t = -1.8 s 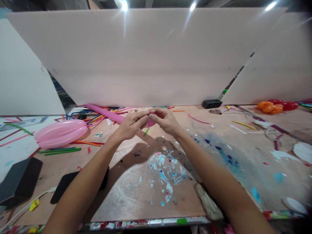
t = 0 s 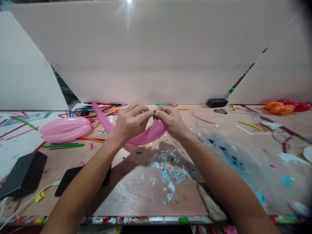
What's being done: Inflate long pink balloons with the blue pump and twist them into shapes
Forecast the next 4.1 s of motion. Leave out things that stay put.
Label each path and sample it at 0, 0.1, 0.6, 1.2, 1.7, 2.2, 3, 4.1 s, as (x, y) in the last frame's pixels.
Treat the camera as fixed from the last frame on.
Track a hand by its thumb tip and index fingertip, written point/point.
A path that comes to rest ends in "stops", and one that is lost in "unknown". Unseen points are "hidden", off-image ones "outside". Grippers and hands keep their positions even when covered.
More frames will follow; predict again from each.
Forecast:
long pink balloon: (133, 140) (130, 145) (129, 154) (120, 169) (116, 153) (111, 127) (116, 125) (116, 127)
left hand: (149, 115)/(153, 115) (149, 114)/(153, 114) (152, 111)/(156, 110) (151, 114)/(156, 116) (148, 112)/(149, 114) (150, 125)/(143, 117) (152, 131)/(146, 124) (151, 129)/(146, 129)
right hand: (154, 113)/(158, 120) (155, 112)/(158, 119) (155, 110)/(160, 116) (153, 118)/(159, 124) (152, 115)/(151, 122) (174, 99)/(173, 103) (174, 106)/(176, 113) (159, 132)/(160, 128)

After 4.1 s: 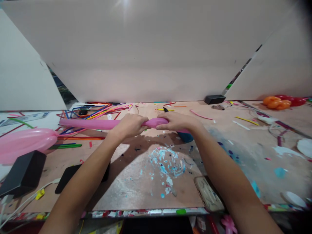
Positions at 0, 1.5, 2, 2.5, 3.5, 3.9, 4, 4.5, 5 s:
left hand: (149, 126)/(145, 125) (148, 125)/(146, 116) (148, 124)/(145, 115) (148, 123)/(144, 114) (147, 123)/(146, 115) (147, 124)/(148, 115) (147, 124)/(148, 115) (147, 124)/(148, 115) (146, 125)/(145, 115)
right hand: (157, 128)/(158, 125) (156, 123)/(155, 116) (155, 124)/(154, 114) (153, 123)/(153, 112) (150, 123)/(150, 112) (151, 124)/(150, 119) (150, 123)/(150, 119) (149, 124)/(150, 119) (151, 124)/(149, 115)

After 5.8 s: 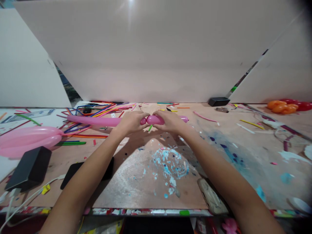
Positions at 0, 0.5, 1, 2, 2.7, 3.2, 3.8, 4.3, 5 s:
long pink balloon: (116, 122) (116, 122) (108, 132) (121, 117) (108, 130) (104, 131) (116, 121) (121, 120) (117, 122)
left hand: (150, 124)/(149, 117) (150, 125)/(149, 117) (148, 126)/(149, 114) (150, 128)/(149, 118) (151, 126)/(145, 127) (151, 124)/(145, 127) (150, 126)/(152, 115) (153, 126)/(153, 117) (146, 124)/(148, 114)
right hand: (154, 124)/(153, 117) (154, 125)/(153, 118) (156, 123)/(154, 118) (157, 126)/(161, 126) (156, 124)/(157, 120) (157, 119)/(153, 112) (154, 126)/(151, 116) (154, 125)/(150, 114) (161, 121)/(157, 115)

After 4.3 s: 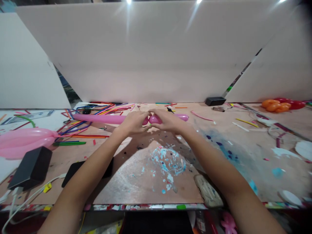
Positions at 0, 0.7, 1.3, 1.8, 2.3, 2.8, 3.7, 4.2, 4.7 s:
long pink balloon: (120, 120) (116, 121) (114, 121) (145, 105) (159, 92) (87, 50) (133, 88) (128, 85) (134, 93)
left hand: (151, 125)/(151, 117) (144, 123)/(146, 114) (143, 121)/(143, 110) (145, 112)/(140, 101) (165, 125)/(151, 89) (133, 84)/(112, 61) (132, 90)/(142, 82) (141, 92)/(144, 91) (146, 95)/(144, 97)
right hand: (152, 124)/(148, 114) (159, 121)/(154, 114) (161, 116)/(161, 109) (183, 89)/(181, 84) (199, 80)/(197, 66) (168, 96)/(178, 66) (143, 106)/(144, 117) (147, 109)/(148, 110) (155, 113)/(156, 107)

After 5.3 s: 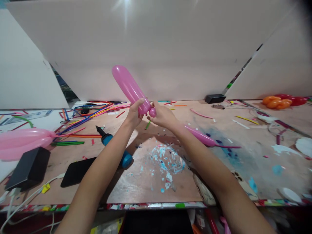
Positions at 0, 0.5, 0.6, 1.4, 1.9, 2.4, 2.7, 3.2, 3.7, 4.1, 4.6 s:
long pink balloon: (133, 92) (129, 90) (129, 91) (121, 87) (119, 80) (82, 75) (124, 51) (143, 51) (169, 48) (148, 51) (180, 45)
left hand: (145, 98)/(146, 98) (140, 96)/(143, 96) (140, 96)/(143, 96) (138, 88)/(140, 91) (139, 85)/(152, 88) (145, 80)/(153, 90) (153, 89)/(149, 95) (139, 84)/(147, 89) (164, 103)/(154, 87) (147, 94)/(147, 96) (160, 99)/(153, 84)
right hand: (149, 116)/(151, 107) (147, 113)/(151, 109) (148, 112)/(149, 111) (147, 108)/(143, 105) (150, 100)/(143, 99) (150, 109)/(139, 110) (149, 100)/(150, 108) (150, 99)/(151, 101) (148, 98)/(150, 103) (151, 95)/(155, 103) (154, 95)/(152, 98)

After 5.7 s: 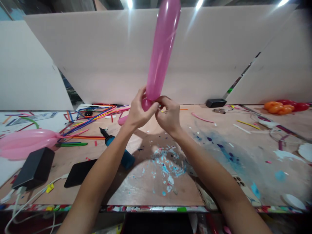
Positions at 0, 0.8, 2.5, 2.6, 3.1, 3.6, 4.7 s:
long pink balloon: (160, 60) (174, 61) (176, 125) (177, 123) (178, 118) (166, 132) (162, 131)
left hand: (161, 104)/(155, 89) (156, 106)/(155, 93) (153, 114)/(153, 111) (154, 115)/(153, 111) (154, 111)/(155, 111) (152, 114)/(153, 113) (147, 113)/(150, 113)

